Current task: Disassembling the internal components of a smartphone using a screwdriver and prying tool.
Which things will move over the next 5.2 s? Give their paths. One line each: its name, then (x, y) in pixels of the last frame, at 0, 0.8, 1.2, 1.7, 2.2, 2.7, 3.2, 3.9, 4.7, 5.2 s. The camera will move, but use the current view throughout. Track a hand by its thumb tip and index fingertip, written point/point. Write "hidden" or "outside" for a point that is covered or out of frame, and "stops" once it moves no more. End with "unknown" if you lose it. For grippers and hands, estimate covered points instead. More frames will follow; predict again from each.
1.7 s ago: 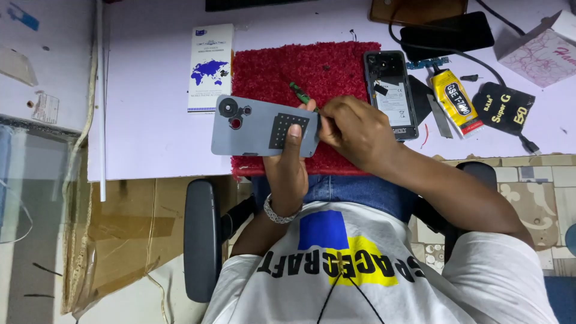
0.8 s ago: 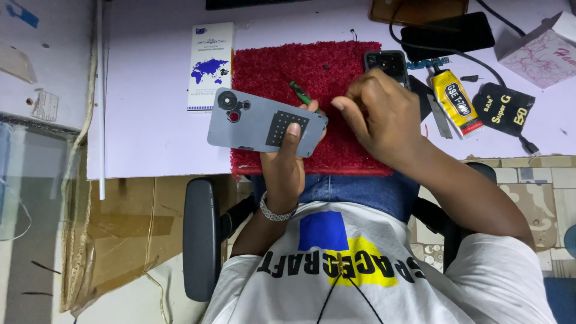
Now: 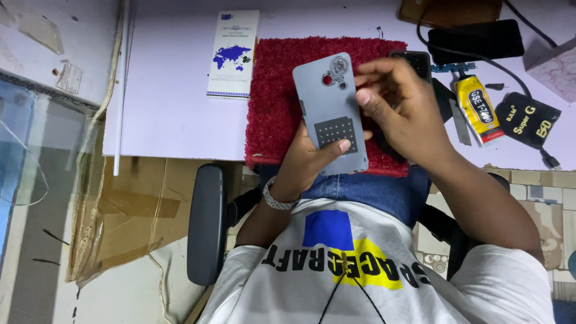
gray phone back cover: (330, 113) (346, 116) (344, 120) (347, 122) (354, 113) (347, 117) (346, 126) stops
left hand: (349, 144)/(342, 104) (323, 112)/(321, 95) (312, 113)/(317, 99) (321, 111)/(324, 105) (325, 112)/(324, 95) (322, 108)/(322, 110) (320, 115)/(322, 120) (331, 118)/(324, 106) (320, 112)/(323, 111) (305, 101)/(306, 97)
right hand: (359, 96)/(360, 69) (353, 113)/(351, 91) (356, 121)/(354, 94) (357, 114)/(354, 86) (366, 102)/(365, 73) (355, 109)/(352, 80) (356, 120)/(351, 93) (360, 117)/(357, 90) stops

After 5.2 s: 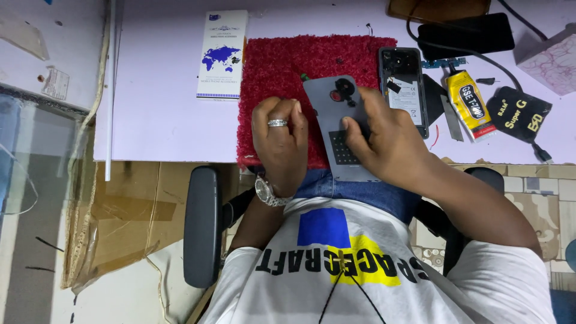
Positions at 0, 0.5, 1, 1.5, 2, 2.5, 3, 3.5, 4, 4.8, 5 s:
gray phone back cover: (340, 127) (341, 128) (339, 131) (341, 135) (340, 121) (327, 133) (332, 141) (330, 133) (329, 134) (332, 145) (332, 146)
left hand: (294, 105)/(295, 102) (323, 115)/(313, 120) (310, 110)/(307, 113) (266, 98)/(267, 105) (188, 107)/(179, 97) (308, 112)/(302, 101) (312, 106)/(310, 107) (308, 140)/(304, 133) (315, 108)/(315, 101) (312, 117)/(309, 119) (313, 121)/(311, 121)
right hand: (351, 122)/(346, 95) (350, 121)/(344, 91) (347, 125)/(342, 99) (348, 132)/(342, 102) (345, 120)/(338, 83) (332, 135)/(331, 98) (336, 137)/(325, 105) (339, 132)/(331, 98) (334, 135)/(329, 101) (340, 140)/(328, 106) (342, 144)/(329, 107)

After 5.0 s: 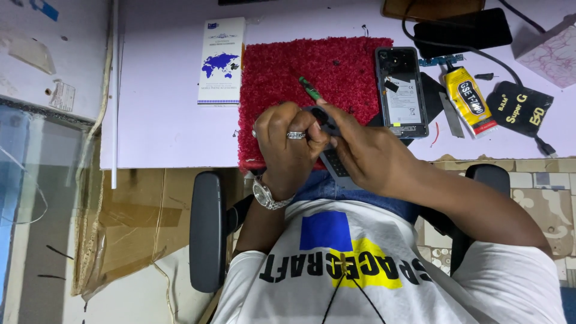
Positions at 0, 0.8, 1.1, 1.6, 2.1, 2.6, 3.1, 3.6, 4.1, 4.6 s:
gray phone back cover: (330, 147) (331, 146) (332, 143) (333, 143) (338, 148) (352, 120) (337, 126) (326, 119) (321, 84) (329, 86)
left hand: (311, 123)/(309, 123) (313, 132)/(306, 121) (320, 121)/(316, 112) (316, 118)/(315, 118) (332, 137)/(329, 135) (355, 167)/(354, 165) (244, 112)/(240, 87) (305, 141)/(300, 100) (302, 139)/(298, 120) (307, 139)/(305, 119)
right hand: (340, 144)/(326, 109) (344, 138)/(328, 99) (343, 140)/(326, 101) (344, 141)/(326, 106) (347, 141)/(330, 103) (366, 106)/(349, 72) (340, 120)/(336, 112) (314, 92)/(308, 97) (298, 117)/(296, 112) (304, 118)/(304, 115)

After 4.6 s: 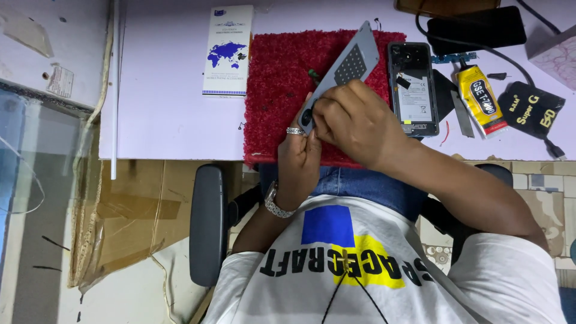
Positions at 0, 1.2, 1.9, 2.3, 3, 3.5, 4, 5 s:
gray phone back cover: (340, 77) (344, 92) (347, 88) (345, 88) (340, 87) (344, 86) (340, 89) (336, 74)
left hand: (314, 131)/(312, 111) (310, 131)/(307, 112) (313, 133)/(315, 114) (312, 134)/(314, 114) (309, 131)/(314, 116) (314, 133)/(317, 108) (316, 127)/(320, 103) (323, 132)/(320, 100)
right hand: (314, 109)/(314, 106) (331, 111)/(339, 108) (318, 107)/(322, 110) (317, 105)/(321, 111) (318, 109)/(317, 107) (319, 106)/(322, 108) (323, 107)/(320, 103) (325, 117)/(325, 117)

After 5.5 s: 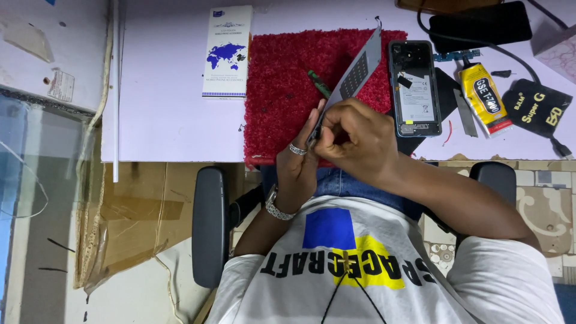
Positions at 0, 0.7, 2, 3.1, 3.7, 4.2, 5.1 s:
gray phone back cover: (347, 83) (336, 81) (337, 81) (339, 107) (337, 110) (306, 105) (328, 109)
left hand: (315, 139)/(314, 109) (311, 141)/(301, 110) (311, 140)/(304, 109) (309, 134)/(308, 107) (306, 133)/(311, 109) (255, 119)/(245, 90) (350, 176)/(332, 153)
right hand: (322, 122)/(326, 126) (316, 122)/(319, 122) (318, 118)/(318, 116) (321, 119)/(318, 102) (320, 115)/(317, 112) (334, 139)/(335, 65) (341, 149)/(361, 99)

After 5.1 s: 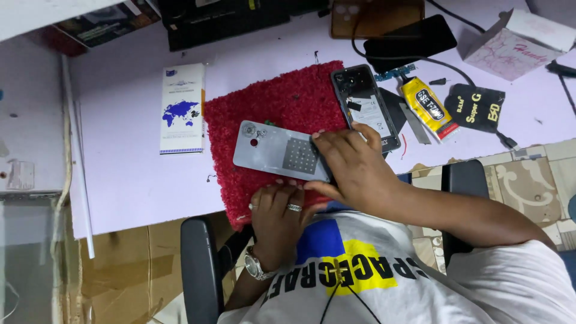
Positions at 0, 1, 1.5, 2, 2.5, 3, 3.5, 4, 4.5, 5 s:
gray phone back cover: (284, 152) (189, 187) (138, 145) stops
green screwdriver: (269, 122) (269, 122) (279, 130) (396, 113) (385, 113) (388, 112) (404, 107) (403, 108) (405, 108) (407, 113)
left hand: (322, 206)/(301, 187) (176, 193)/(131, 184) (136, 130)/(114, 119) (283, 155)/(275, 115) (276, 123)/(279, 127) (288, 94)/(288, 104) (327, 94)/(304, 99) (326, 81)/(323, 70) (317, 102)/(314, 111) (292, 136)/(322, 131)
right hand: (305, 185)/(314, 135) (338, 160)/(347, 130) (292, 140)/(288, 127) (449, 88)/(436, 89) (429, 84)/(417, 89) (431, 83)/(422, 84) (449, 80)/(437, 82) (443, 83)/(430, 83) (451, 82)/(439, 81) (461, 86)/(447, 85)

